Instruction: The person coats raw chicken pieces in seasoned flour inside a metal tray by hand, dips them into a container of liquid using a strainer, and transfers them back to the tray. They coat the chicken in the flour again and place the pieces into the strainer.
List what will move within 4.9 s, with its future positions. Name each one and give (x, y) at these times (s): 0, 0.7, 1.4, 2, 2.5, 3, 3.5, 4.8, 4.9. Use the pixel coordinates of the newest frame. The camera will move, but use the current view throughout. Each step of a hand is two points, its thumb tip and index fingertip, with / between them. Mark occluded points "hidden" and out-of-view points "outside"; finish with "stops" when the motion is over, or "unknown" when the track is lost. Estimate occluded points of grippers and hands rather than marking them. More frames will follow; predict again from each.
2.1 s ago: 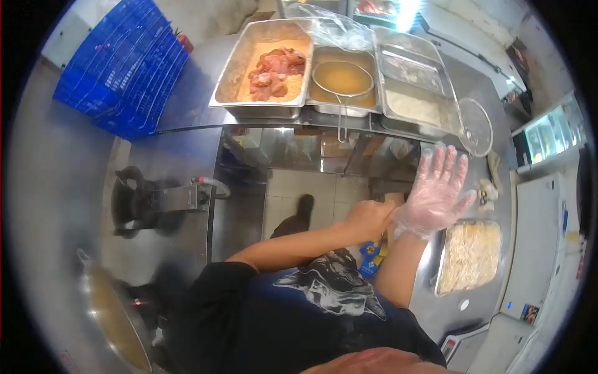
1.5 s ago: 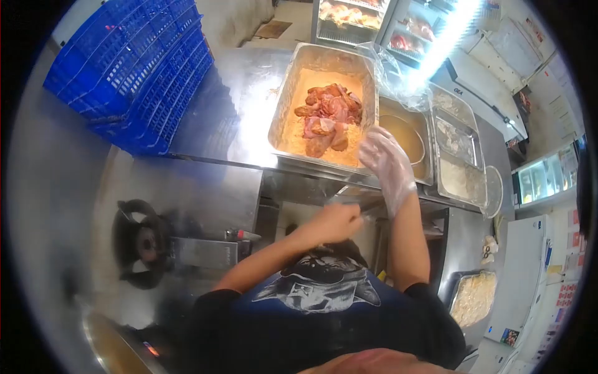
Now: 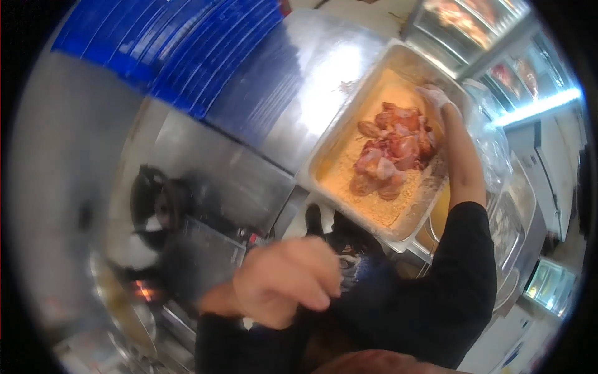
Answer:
pile of raw chicken pieces: (394, 150) (394, 150) (394, 150) (394, 150) (394, 150) (394, 150) (389, 167) (382, 157) (382, 156)
left hand: (319, 296)/(317, 306) (381, 298)/(392, 283) (327, 156)/(305, 144) (328, 156)/(308, 144) (328, 157)/(308, 144) (330, 158)/(312, 145) stops
right hand: (414, 93)/(416, 88) (408, 116)/(396, 101) (365, 120)/(364, 110) (426, 108)/(428, 105) (413, 104)/(415, 104) (424, 168)/(420, 169) (418, 163)/(389, 168) (360, 207)/(360, 190) (372, 200)/(376, 187)

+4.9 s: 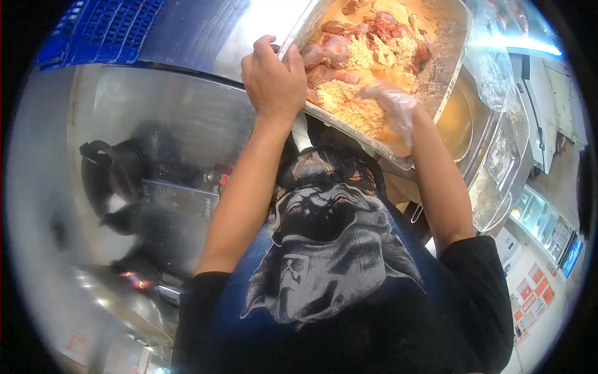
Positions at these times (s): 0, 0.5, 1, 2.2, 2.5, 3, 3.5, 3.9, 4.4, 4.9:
pile of raw chicken pieces: (363, 49) (381, 40) (374, 46) (385, 35) (376, 40) (378, 42) (380, 37) (368, 36) (375, 47) (392, 34)
right hand: (358, 100)/(359, 86) (318, 48)/(324, 31) (358, 97)/(356, 95) (348, 31)/(352, 25) (399, 9)/(403, 0) (346, 50)/(337, 20) outside outside (361, 38)/(378, 38) (361, 51)/(343, 35)

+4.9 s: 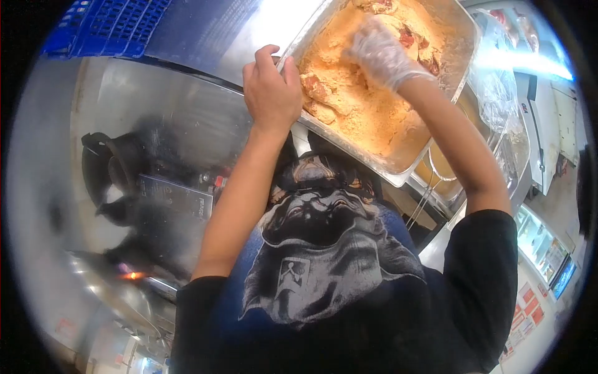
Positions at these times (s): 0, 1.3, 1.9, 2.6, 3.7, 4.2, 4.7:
pile of raw chicken pieces: (397, 49) (386, 42) stops
small chicken piece: (315, 88) (315, 88) (315, 88) (321, 78) (359, 72) (439, 13) hidden
right hand: (364, 64)/(347, 46) (410, 14)/(403, 8) (394, 11)/(393, 12) (344, 81)/(345, 75) (366, 67)/(361, 63) (446, 12)/(440, 6) (407, 0)/outside

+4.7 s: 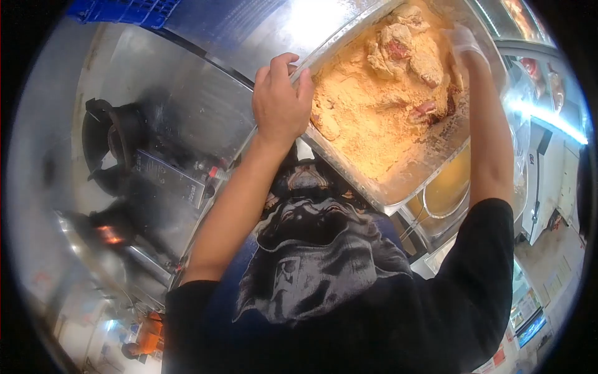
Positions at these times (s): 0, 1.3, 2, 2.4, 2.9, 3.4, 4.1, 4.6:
pile of raw chicken pieces: (411, 65) (411, 65) (411, 65) (411, 65) (403, 83) (395, 94) stops
small chicken piece: (326, 123) hidden (442, 85) (456, 58) (461, 69) hidden hidden hidden
right hand: (444, 30)/(445, 26) (306, 108)/(311, 104) (448, 88)/(448, 74) (460, 51)/(469, 50) (397, 58)/(416, 58) (440, 80)/(441, 74) (467, 63)/(467, 61) (435, 67)/(440, 60)

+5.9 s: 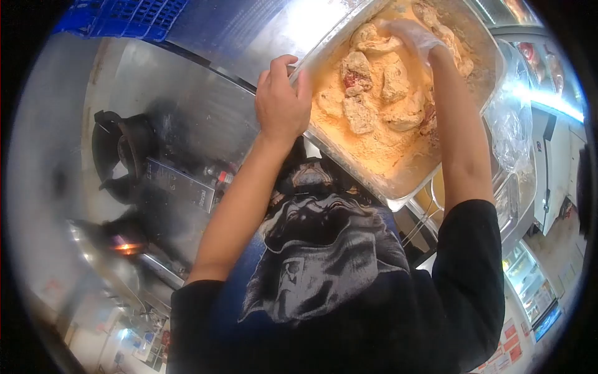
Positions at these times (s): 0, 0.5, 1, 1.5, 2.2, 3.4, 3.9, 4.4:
pile of raw chicken pieces: (379, 82) (384, 84) (389, 78) (384, 83) (384, 91) (381, 93) (380, 88) (368, 87)
right hand: (385, 21)/(388, 23) (405, 48)/(405, 36) (353, 101)/(354, 96) (385, 28)/(392, 26) (418, 57)/(422, 55) (457, 85)/(461, 83) (428, 62)/(430, 73) (392, 56)/(397, 63)

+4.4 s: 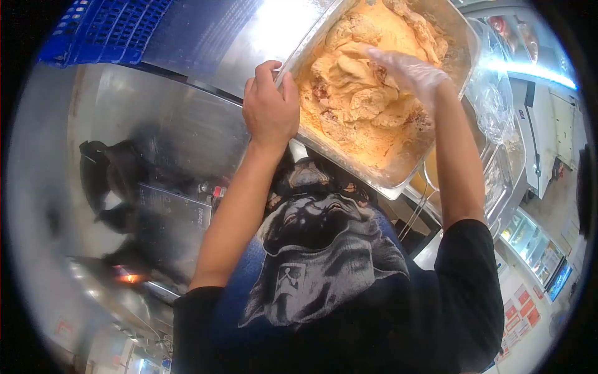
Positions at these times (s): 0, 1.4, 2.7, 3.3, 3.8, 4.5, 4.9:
pile of raw chicken pieces: (355, 82) (350, 74) (350, 88) (355, 111) (353, 78) (359, 87) (346, 85)
right hand: (370, 50)/(375, 56) (360, 91)/(372, 43) (342, 62)/(330, 51) (352, 134)/(325, 103) (377, 52)/(377, 25) (385, 66)/(395, 67) (336, 86)/(367, 59)

